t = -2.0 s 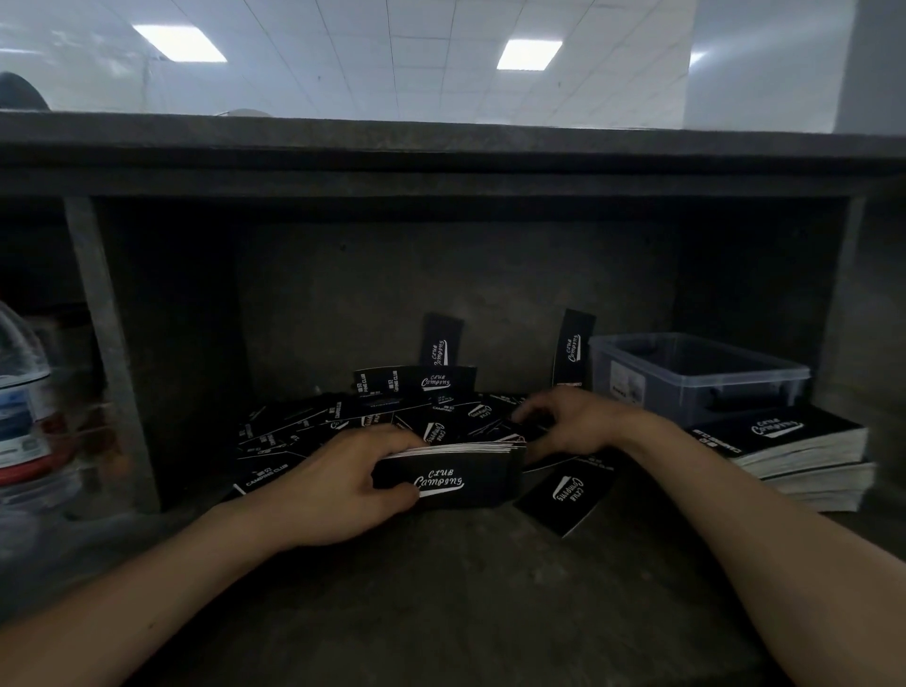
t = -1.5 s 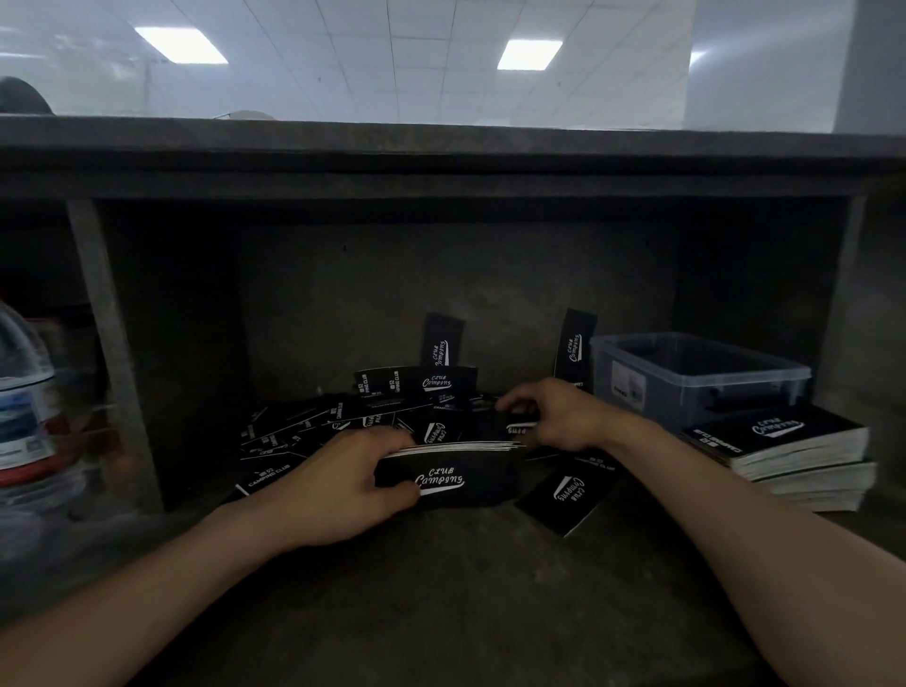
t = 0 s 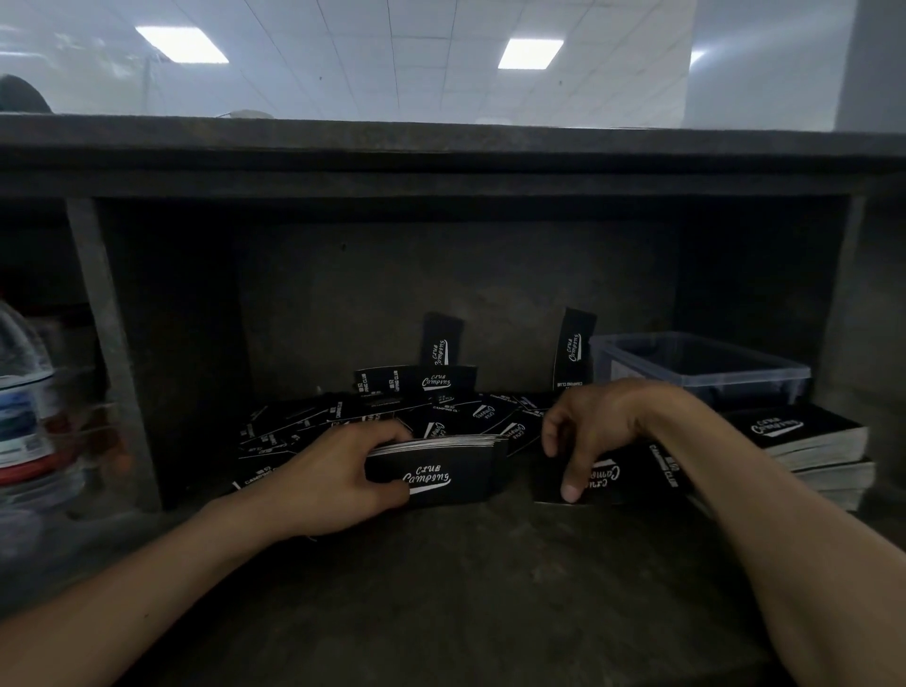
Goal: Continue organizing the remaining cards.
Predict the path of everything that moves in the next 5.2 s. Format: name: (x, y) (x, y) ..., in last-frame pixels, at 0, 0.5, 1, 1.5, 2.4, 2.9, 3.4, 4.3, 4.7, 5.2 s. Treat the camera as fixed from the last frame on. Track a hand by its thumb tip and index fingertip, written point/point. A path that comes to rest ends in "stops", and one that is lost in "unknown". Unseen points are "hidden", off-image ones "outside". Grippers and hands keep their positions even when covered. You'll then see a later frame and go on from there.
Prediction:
black logo card: (606, 476) (482, 417) hidden hidden hidden hidden hidden hidden hidden hidden
black logo card: hidden hidden hidden hidden hidden hidden hidden (494, 421) (489, 399) hidden
left hand: (408, 488)/(419, 464) (410, 487)/(407, 422) (418, 490)/(431, 457) (416, 488)/(423, 476) (420, 489)/(422, 475) (417, 490)/(419, 472) (394, 490)/(412, 448) (401, 491)/(408, 456) (403, 487)/(404, 390) (400, 479)/(408, 467)
right hand: (572, 496)/(550, 462) (522, 415)/(510, 394) (460, 427)/(472, 433) (515, 439)/(529, 418) (484, 440)/(534, 421) (522, 457)/(541, 427) (475, 404)/(451, 402) (504, 448)/(510, 417) (495, 405)/(499, 389) (493, 425)/(484, 401)

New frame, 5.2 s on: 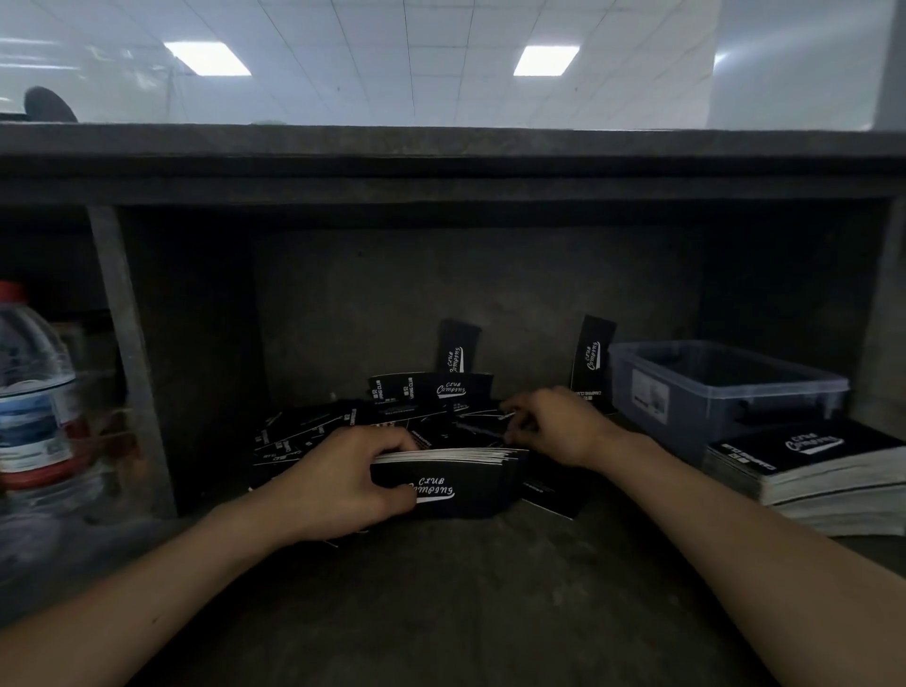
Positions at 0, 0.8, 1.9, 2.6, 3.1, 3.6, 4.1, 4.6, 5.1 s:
black logo card: hidden hidden hidden hidden (525, 414) (492, 435) hidden hidden hidden
black logo card: hidden hidden hidden hidden (569, 448) (570, 449) (572, 450) (562, 439) (516, 461)
left hand: (415, 491)/(423, 478) (413, 495)/(431, 412) (415, 492)/(439, 472) (411, 495)/(424, 482) (412, 495)/(425, 483) (418, 501)/(421, 398) (417, 492)/(438, 451) (418, 497)/(427, 435) (411, 491)/(427, 455)
right hand: (509, 435)/(500, 410) (534, 451)/(496, 444) (568, 450)/(514, 435) (513, 445)/(543, 441) (548, 401)/(540, 381) (488, 423)/(488, 414) (564, 464)/(548, 430) (560, 434)/(551, 418) (520, 490)/(511, 465)

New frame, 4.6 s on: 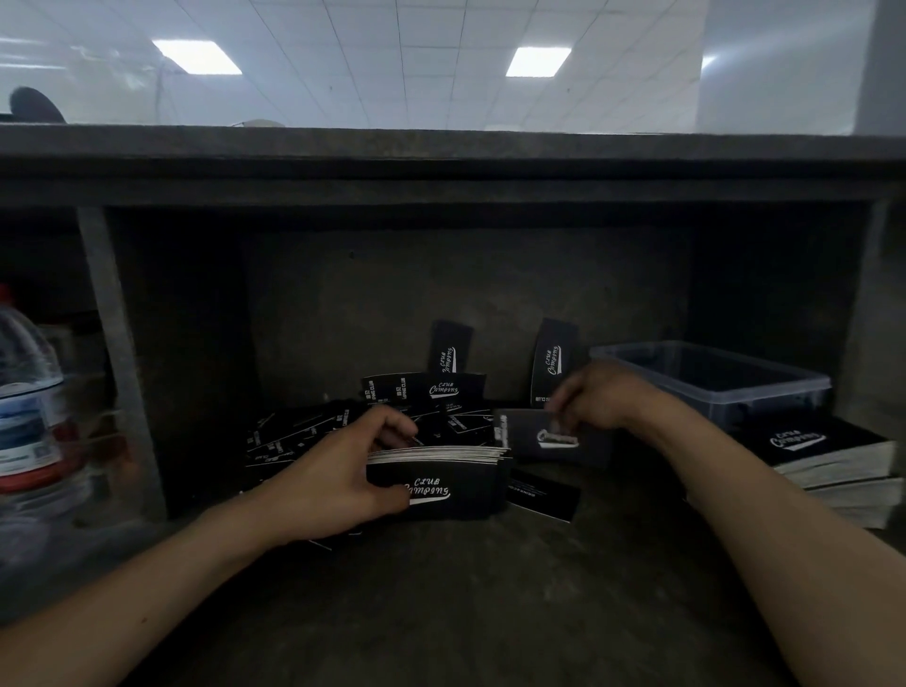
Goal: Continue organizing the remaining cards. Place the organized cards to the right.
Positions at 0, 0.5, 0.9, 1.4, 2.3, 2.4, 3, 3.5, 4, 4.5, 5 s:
thick stack of black cards: (437, 482) (439, 481) (437, 484) (437, 484) (438, 472) (445, 469) (527, 475) (768, 521) (820, 548) stops
black logo card: (553, 438) (508, 460) hidden hidden hidden hidden hidden hidden hidden hidden hidden
black logo card: (542, 496) (542, 496) (534, 490) (556, 472) hidden hidden hidden hidden hidden hidden hidden
left hand: (410, 497)/(419, 435) (404, 491)/(420, 455) (401, 491)/(415, 456) (400, 491)/(417, 469) (407, 485)/(420, 440) (420, 491)/(435, 435) (499, 493)/(531, 470) (835, 555)/(829, 545) (518, 495)/(502, 492) (385, 435)/(352, 415) (393, 473)/(375, 437)
right hand: (551, 433)/(543, 418) (513, 488)/(503, 464) (525, 489)/(514, 458) (529, 474)/(524, 454) (476, 461)/(457, 429) (473, 479)/(448, 434) (598, 476)/(583, 432) outside (665, 505)/(656, 482) (393, 461)/(407, 402) (426, 475)/(429, 432)

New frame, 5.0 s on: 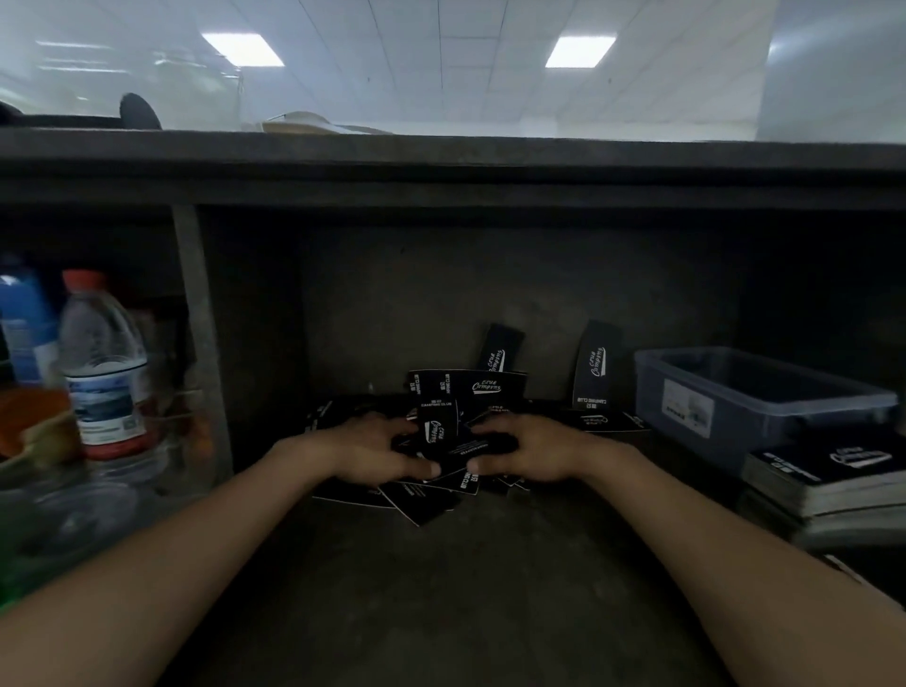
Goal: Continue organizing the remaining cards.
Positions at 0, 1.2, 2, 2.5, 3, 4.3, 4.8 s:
thin stack of black cards: hidden (415, 425) (454, 459) (460, 451) (457, 442) (419, 407) (418, 418)
black logo card: hidden (445, 503) (445, 503) (445, 503) (445, 503) (440, 508) (571, 429)
left hand: (440, 465)/(420, 429) (379, 411)/(389, 407) (419, 460)/(423, 449) (426, 452)/(431, 438) (422, 447)/(432, 414) (388, 413)/(399, 418) (390, 418)/(392, 431)
right hand: (472, 468)/(472, 427) (484, 436)/(462, 414) (526, 451)/(578, 423) (544, 425)/(540, 406) (542, 481)/(549, 451) (488, 498)/(474, 439) (556, 402)/(544, 391)

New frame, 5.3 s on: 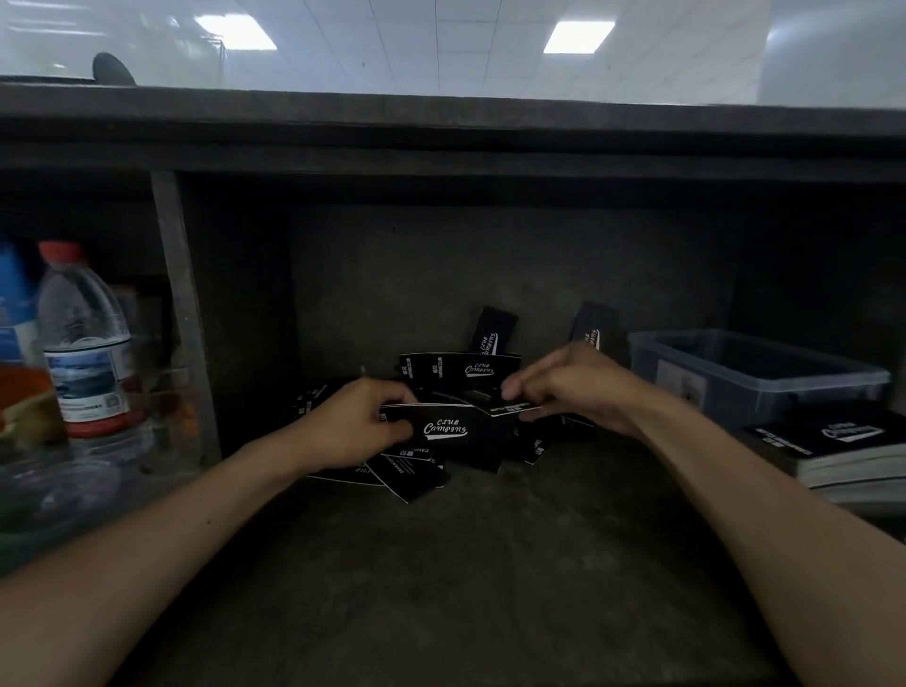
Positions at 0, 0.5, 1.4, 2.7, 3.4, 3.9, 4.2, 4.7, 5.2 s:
black logo card: (491, 334) (491, 334) (491, 334) (491, 334) (491, 334) (491, 334) (489, 332) (484, 389) hidden
left hand: (408, 430)/(423, 425) (412, 433)/(415, 424) (401, 431)/(416, 415) (412, 441)/(423, 427) (415, 443)/(414, 438) (414, 441)/(430, 415) (422, 451)/(416, 450) (421, 446)/(413, 409) (427, 444)/(434, 431)
right hand: (529, 400)/(509, 397) (512, 408)/(481, 387) (504, 366)/(517, 396) (502, 437)/(506, 418) (518, 393)/(522, 345) (514, 372)/(511, 379) (492, 347)/(484, 304) (510, 397)/(502, 362) (483, 373)/(477, 345)

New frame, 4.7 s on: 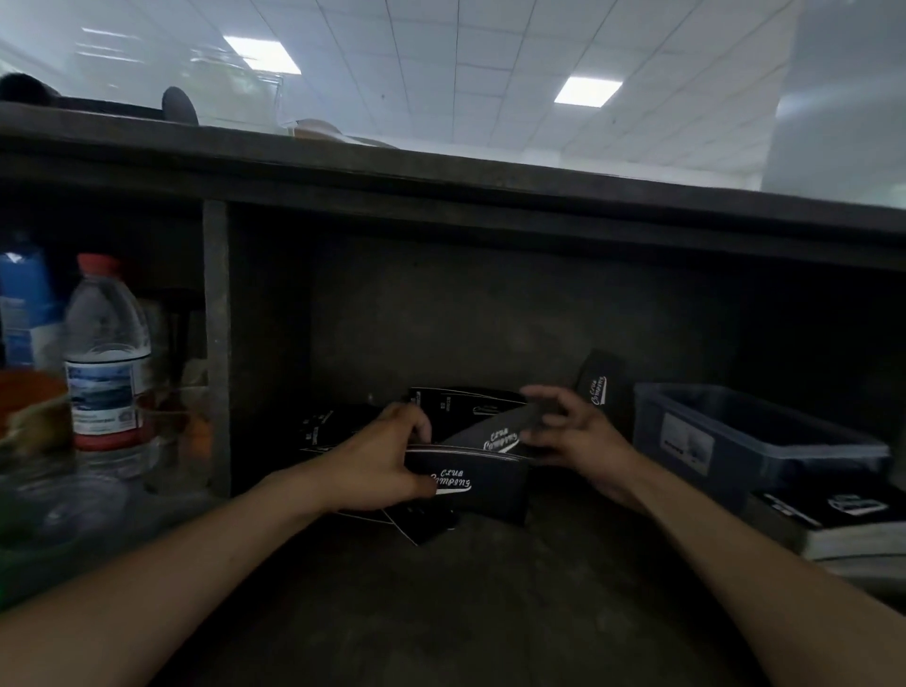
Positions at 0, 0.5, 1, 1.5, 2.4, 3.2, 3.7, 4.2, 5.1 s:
overlapping black logo cards: (464, 405) (459, 403) (493, 388) (513, 459) hidden hidden hidden hidden hidden
left hand: (433, 486)/(429, 447) (440, 484)/(448, 471) (440, 488)/(448, 476) (448, 500)/(460, 440) (435, 509)/(442, 481) (444, 490)/(454, 479) (440, 495)/(456, 476) (437, 492)/(439, 491) (442, 493)/(464, 463)
right hand: (522, 442)/(517, 405) (491, 412)/(486, 383) (520, 391)/(514, 374) (523, 452)/(513, 442) (552, 435)/(552, 432) (549, 480)/(554, 453) (535, 445)/(526, 437) (575, 519)/(556, 475) (590, 478)/(570, 467)

